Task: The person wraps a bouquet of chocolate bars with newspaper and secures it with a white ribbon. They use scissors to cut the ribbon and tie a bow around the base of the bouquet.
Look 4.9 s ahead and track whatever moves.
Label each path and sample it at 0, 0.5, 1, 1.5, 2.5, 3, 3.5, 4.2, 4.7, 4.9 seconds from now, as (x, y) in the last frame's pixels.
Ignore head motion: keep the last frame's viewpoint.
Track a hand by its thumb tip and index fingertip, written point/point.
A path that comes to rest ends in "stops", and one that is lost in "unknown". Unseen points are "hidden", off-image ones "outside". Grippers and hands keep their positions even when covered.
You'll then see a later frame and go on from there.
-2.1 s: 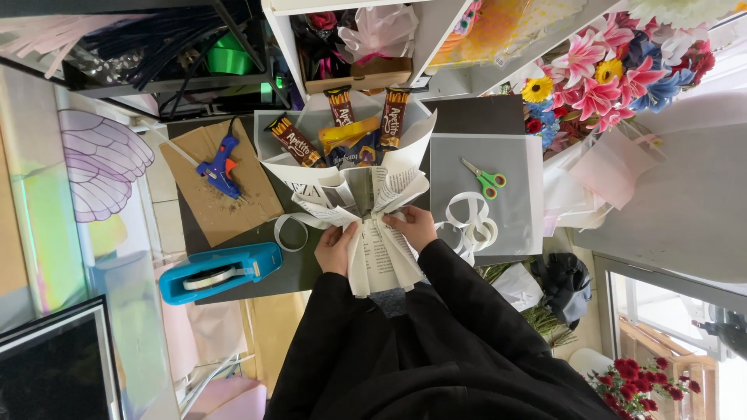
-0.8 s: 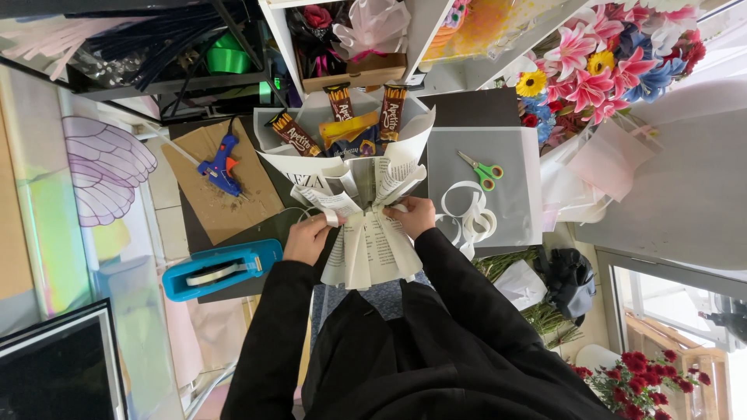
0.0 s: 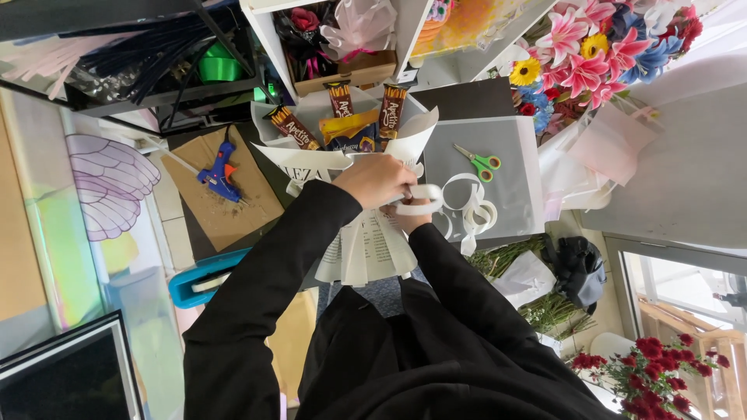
length of white ribbon: (418, 198) (403, 198) (380, 197) (361, 196) (352, 153) (354, 143) (346, 150) (347, 147) (350, 140) (349, 139)
left hand: (408, 189)/(404, 194) (414, 186)/(413, 187) (366, 208)/(370, 196) (347, 177)/(349, 160) (351, 128)/(353, 99) (367, 143)/(359, 120) (342, 115)/(338, 108) (327, 102)/(330, 98) (347, 132)/(349, 109) (354, 131)/(345, 119)
right hand: (382, 201)/(396, 193) (369, 211)/(379, 210) (367, 207)/(377, 209) (413, 197)/(407, 187) (355, 107)/(359, 104) (339, 92)/(351, 88) (356, 149)/(355, 134) (360, 123)/(354, 119) (338, 117)/(340, 109) (335, 112)/(337, 69)

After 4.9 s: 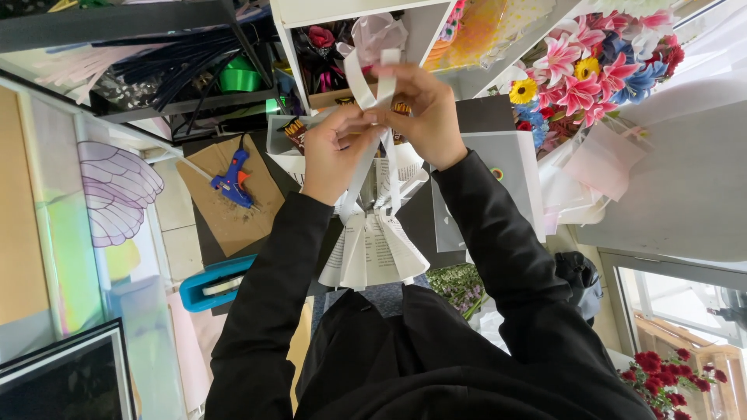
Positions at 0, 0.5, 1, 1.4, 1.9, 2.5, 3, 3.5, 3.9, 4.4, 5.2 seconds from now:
length of white ribbon: (378, 138) (380, 140) (376, 145) (376, 147) (380, 146) (383, 154) (369, 186) (370, 211) stops
left hand: (382, 130)/(374, 120) (379, 119)/(363, 98) (369, 119)/(359, 99) (373, 125)/(371, 129) (374, 126)/(372, 123) (388, 165)/(393, 132) (272, 175)/(277, 169) (226, 214)/(226, 229) (232, 220)/(223, 228) (245, 210)/(234, 200) (377, 215)/(351, 225)
right hand: (367, 113)/(373, 72) (370, 118)/(379, 104) (381, 114)/(387, 108) (380, 111)/(384, 114) (384, 103)/(385, 109) (381, 106)/(384, 111) (478, 152)/(477, 157) (498, 189)/(502, 194) (496, 194)/(498, 197) (481, 206)/(486, 185) (380, 223)/(393, 212)

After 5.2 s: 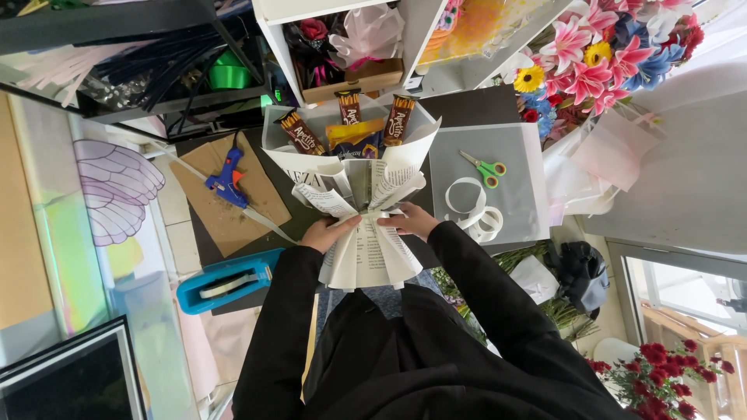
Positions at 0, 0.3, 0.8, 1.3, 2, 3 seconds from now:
left hand: (368, 217)/(344, 225) (368, 219)/(343, 221) (362, 216)/(333, 218) (336, 227)/(337, 226) (325, 213)/(327, 219) (333, 215)/(330, 226)
right hand: (373, 223)/(388, 210) (365, 219)/(377, 212) (369, 216)/(378, 204) (389, 211)/(391, 216) (401, 205)/(402, 205) (372, 211)/(406, 206)

